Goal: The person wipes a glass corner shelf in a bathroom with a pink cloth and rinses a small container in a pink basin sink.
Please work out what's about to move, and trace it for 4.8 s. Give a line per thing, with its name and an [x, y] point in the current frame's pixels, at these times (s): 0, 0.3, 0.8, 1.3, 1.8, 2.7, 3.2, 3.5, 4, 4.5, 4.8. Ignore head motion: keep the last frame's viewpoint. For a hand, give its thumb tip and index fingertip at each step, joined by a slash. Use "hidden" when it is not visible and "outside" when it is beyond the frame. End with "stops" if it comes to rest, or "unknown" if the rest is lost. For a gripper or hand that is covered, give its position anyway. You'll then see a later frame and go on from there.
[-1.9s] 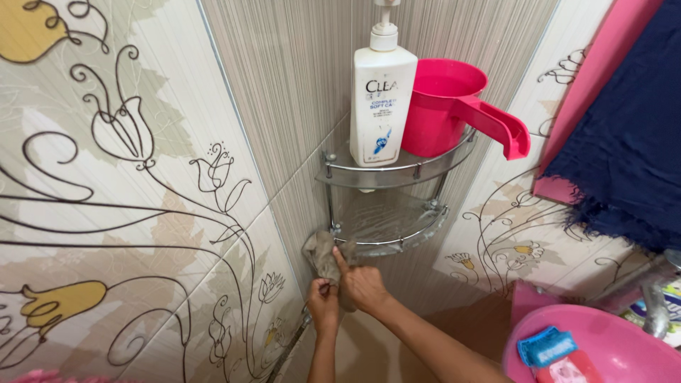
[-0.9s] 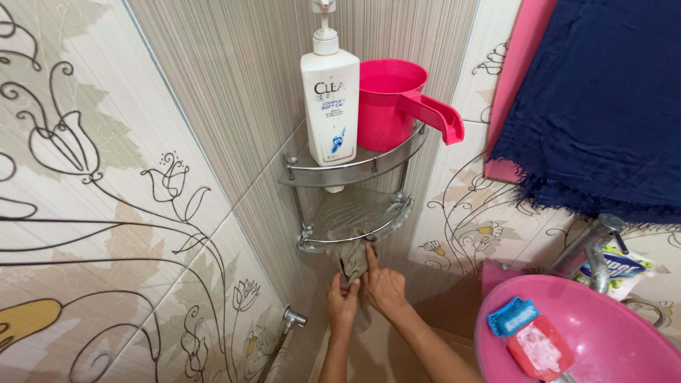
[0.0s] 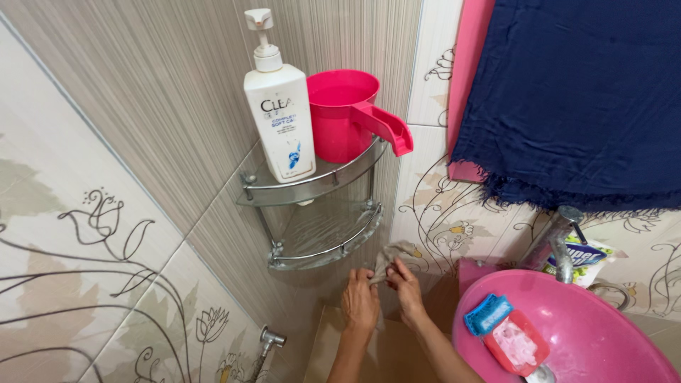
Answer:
grey-beige cleaning cloth: [389, 260] [380, 235] [375, 236] [368, 235] [349, 259] [358, 282] [325, 253] [336, 257] [329, 253] [351, 218] [349, 212]
left hand: [373, 286]/[369, 274] [380, 269]/[375, 259] [375, 275]/[374, 267] [377, 275]/[377, 264] [361, 290]/[346, 279] [350, 293]/[346, 293] [349, 293]/[344, 278] [347, 295]/[348, 285] [345, 279]/[331, 270] [356, 244]/[349, 245] [350, 247]/[349, 232]
right hand: [390, 271]/[393, 258] [385, 245]/[395, 224] [377, 246]/[376, 220] [373, 244]/[361, 211] [359, 263]/[340, 235] [369, 279]/[366, 271] [342, 255]/[330, 234] [346, 254]/[333, 243] [340, 253]/[337, 241] [358, 212]/[358, 200] [348, 223]/[353, 211]

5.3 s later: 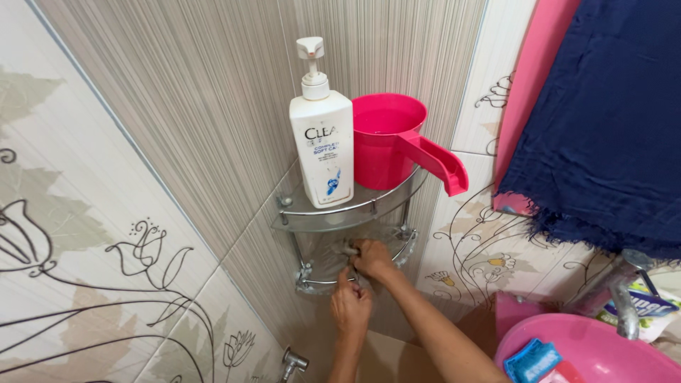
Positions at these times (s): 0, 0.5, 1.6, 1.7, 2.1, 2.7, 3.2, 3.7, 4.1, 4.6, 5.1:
grey-beige cleaning cloth: [349, 257] [426, 261] [408, 265] [403, 270] [391, 296] [371, 295] [302, 314] [306, 314] [346, 303] [398, 285] [379, 269]
left hand: [361, 289]/[347, 269] [394, 282]/[399, 279] [397, 307]/[400, 295] [393, 314]/[393, 303] [371, 327]/[375, 323] [340, 339]/[349, 335] [292, 353]/[290, 336] [305, 342]/[291, 323] [323, 324]/[317, 311] [353, 311]/[360, 308] [347, 317]/[354, 315]
right hand: [353, 258]/[355, 247] [431, 265]/[428, 273] [413, 255]/[409, 249] [408, 263]/[404, 256] [403, 282]/[401, 272] [379, 301]/[382, 280] [313, 321]/[319, 317] [322, 325]/[326, 310] [366, 312]/[373, 307] [420, 270]/[411, 263] [405, 258]/[394, 251]

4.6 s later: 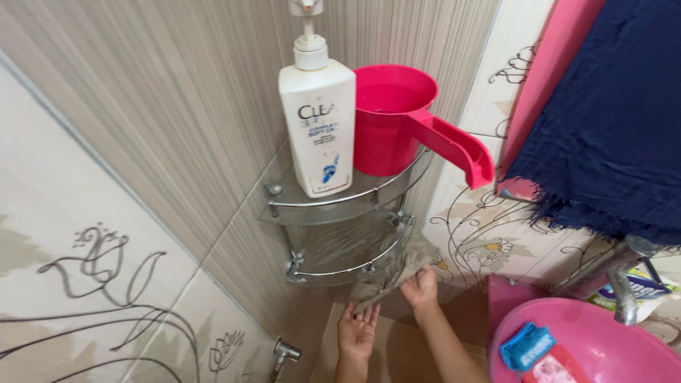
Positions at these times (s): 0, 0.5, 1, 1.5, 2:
grey-beige cleaning cloth: [396, 272] [376, 256] [332, 269] [351, 317] [396, 302]
left hand: [349, 300]/[356, 296] [343, 306]/[349, 304] [307, 323]/[313, 317] [303, 344]/[314, 333] [334, 325]/[346, 312]
right hand: [419, 256]/[409, 249] [403, 244]/[392, 237] [360, 250]/[347, 244] [384, 292]/[366, 286] [450, 293]/[434, 278]

